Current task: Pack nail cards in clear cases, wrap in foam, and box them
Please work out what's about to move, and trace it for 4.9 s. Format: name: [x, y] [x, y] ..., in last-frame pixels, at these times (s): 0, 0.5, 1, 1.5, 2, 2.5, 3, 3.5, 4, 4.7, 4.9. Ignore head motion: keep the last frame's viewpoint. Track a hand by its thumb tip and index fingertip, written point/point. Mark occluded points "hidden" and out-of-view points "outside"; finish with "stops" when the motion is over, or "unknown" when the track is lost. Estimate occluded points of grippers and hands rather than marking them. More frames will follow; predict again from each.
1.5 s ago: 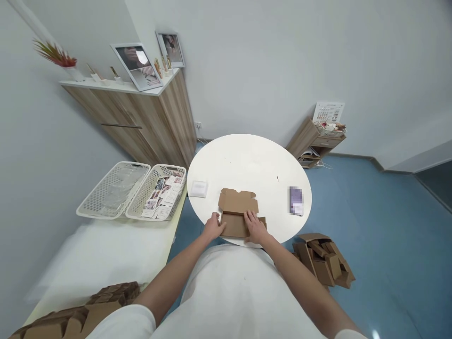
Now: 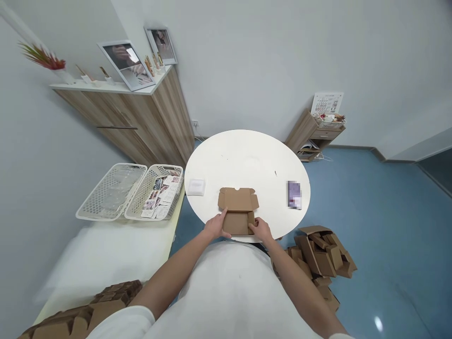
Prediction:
brown cardboard mailer box: [238, 212] [247, 211] [249, 212] [257, 191] [258, 183] stops
white foam-wrapped case: [196, 186] [196, 186] [196, 186] [196, 186] [196, 186] [196, 186] [196, 186] [197, 187] [199, 189] [243, 185] [256, 187]
left hand: [231, 239]/[227, 208] [238, 237]/[234, 209] [236, 227]/[232, 222] [250, 211]/[242, 204] [253, 208]/[242, 196] [255, 207]/[242, 197] [210, 199]/[203, 192] [192, 190]/[190, 184] [193, 192]/[193, 187] [238, 190]/[235, 182] [253, 193]/[250, 183]
right hand: [252, 225]/[252, 222] [259, 227]/[261, 225] [265, 226]/[264, 225] [272, 209]/[271, 208] [271, 202]/[271, 199] [271, 203]/[272, 199] [231, 202]/[232, 196] [199, 191]/[204, 186] [201, 192]/[204, 188] [250, 191]/[249, 184] [263, 195]/[262, 188]

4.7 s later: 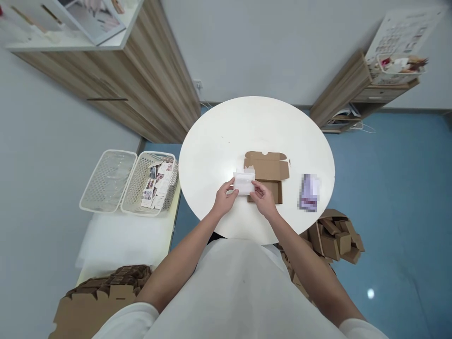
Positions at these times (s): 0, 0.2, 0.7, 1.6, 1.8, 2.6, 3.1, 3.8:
brown cardboard mailer box: [268, 176] [268, 176] [268, 176] [268, 176] [267, 176] [266, 193] [261, 201] [234, 208]
white foam-wrapped case: [244, 183] [262, 184] [262, 191] [264, 192] [264, 192] hidden hidden hidden
left hand: [237, 191]/[234, 178] [256, 194]/[254, 180] [260, 205]/[260, 191] [247, 174]/[241, 170] [244, 167]/[247, 169] [244, 188]/[250, 188] [253, 210]/[249, 202] [222, 218]/[220, 204]
right hand: [252, 193]/[252, 182] [268, 197]/[269, 186] [265, 204]/[266, 190] [293, 175]/[293, 171] unknown

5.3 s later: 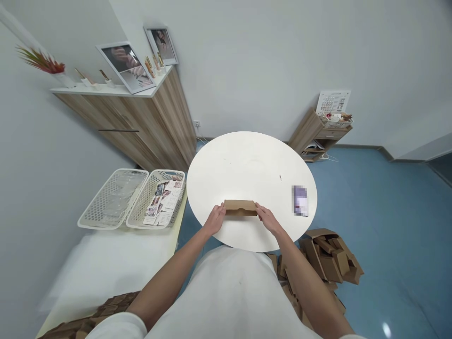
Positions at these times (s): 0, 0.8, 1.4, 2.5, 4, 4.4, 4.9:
brown cardboard mailer box: [240, 208] [241, 211] [241, 211] [249, 229] [433, 293] hidden hidden
left hand: [225, 209]/[227, 207] [225, 205]/[226, 206] [224, 207]/[223, 204] [241, 236]/[233, 223] [397, 284]/[386, 263] [334, 259]/[325, 245] [279, 240]/[273, 232]

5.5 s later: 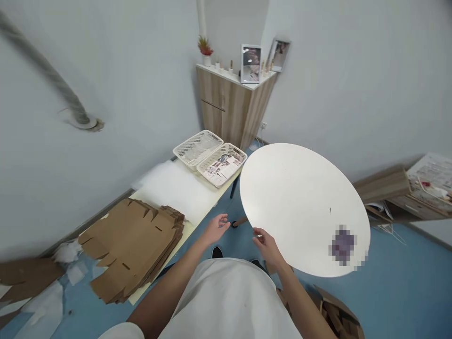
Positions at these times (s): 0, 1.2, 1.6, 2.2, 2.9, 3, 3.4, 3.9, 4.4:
nail card with purple nails: hidden [211, 169] [211, 169] [212, 164] [222, 193] [227, 198] [244, 209] [284, 211] [281, 212]
left hand: [230, 222]/[228, 215] [210, 166]/[208, 164] [208, 168]/[207, 168] [209, 166]/[210, 166] [216, 188]/[217, 188] [222, 191]/[222, 192] [244, 196]/[243, 196] [279, 205]/[280, 205] [277, 209]/[274, 209]
right hand: [255, 236]/[253, 227] [211, 173]/[213, 169] [211, 172]/[214, 171] [215, 170]/[216, 168] [227, 193]/[227, 195] [232, 198]/[233, 201] [247, 213]/[248, 212] [294, 216]/[292, 215] [293, 214]/[290, 211]

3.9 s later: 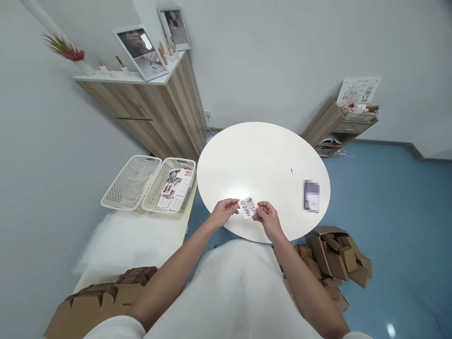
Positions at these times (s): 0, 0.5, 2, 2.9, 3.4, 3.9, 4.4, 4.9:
nail card with purple nails: [248, 207] [249, 205] [214, 196] [211, 188] stops
left hand: [240, 206]/[242, 202] [243, 206]/[242, 205] [209, 206]/[212, 198] [206, 200]/[208, 190] [206, 201]/[204, 187] [213, 220]/[205, 209] [202, 250]/[193, 243] [164, 270]/[163, 260]
right hand: [258, 207]/[258, 205] [259, 201]/[258, 198] [217, 212]/[216, 200] [214, 204]/[214, 192] [217, 207]/[215, 193] [229, 224]/[223, 215] [222, 238]/[216, 234] [197, 267]/[189, 261]

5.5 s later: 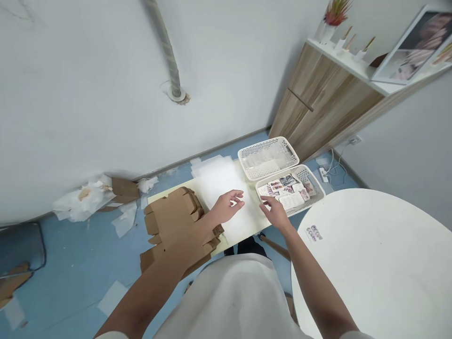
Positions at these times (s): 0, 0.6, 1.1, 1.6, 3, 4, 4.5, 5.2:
clear plastic case: hidden [253, 162] [254, 166] [258, 175] outside outside outside outside
left hand: [245, 202]/[245, 194] [250, 161]/[246, 154] [251, 162]/[248, 155] [255, 173]/[251, 169] outside outside outside outside
right hand: [261, 203]/[260, 196] [260, 161]/[261, 161] [258, 161]/[262, 161] [264, 184]/[268, 178] outside outside outside outside

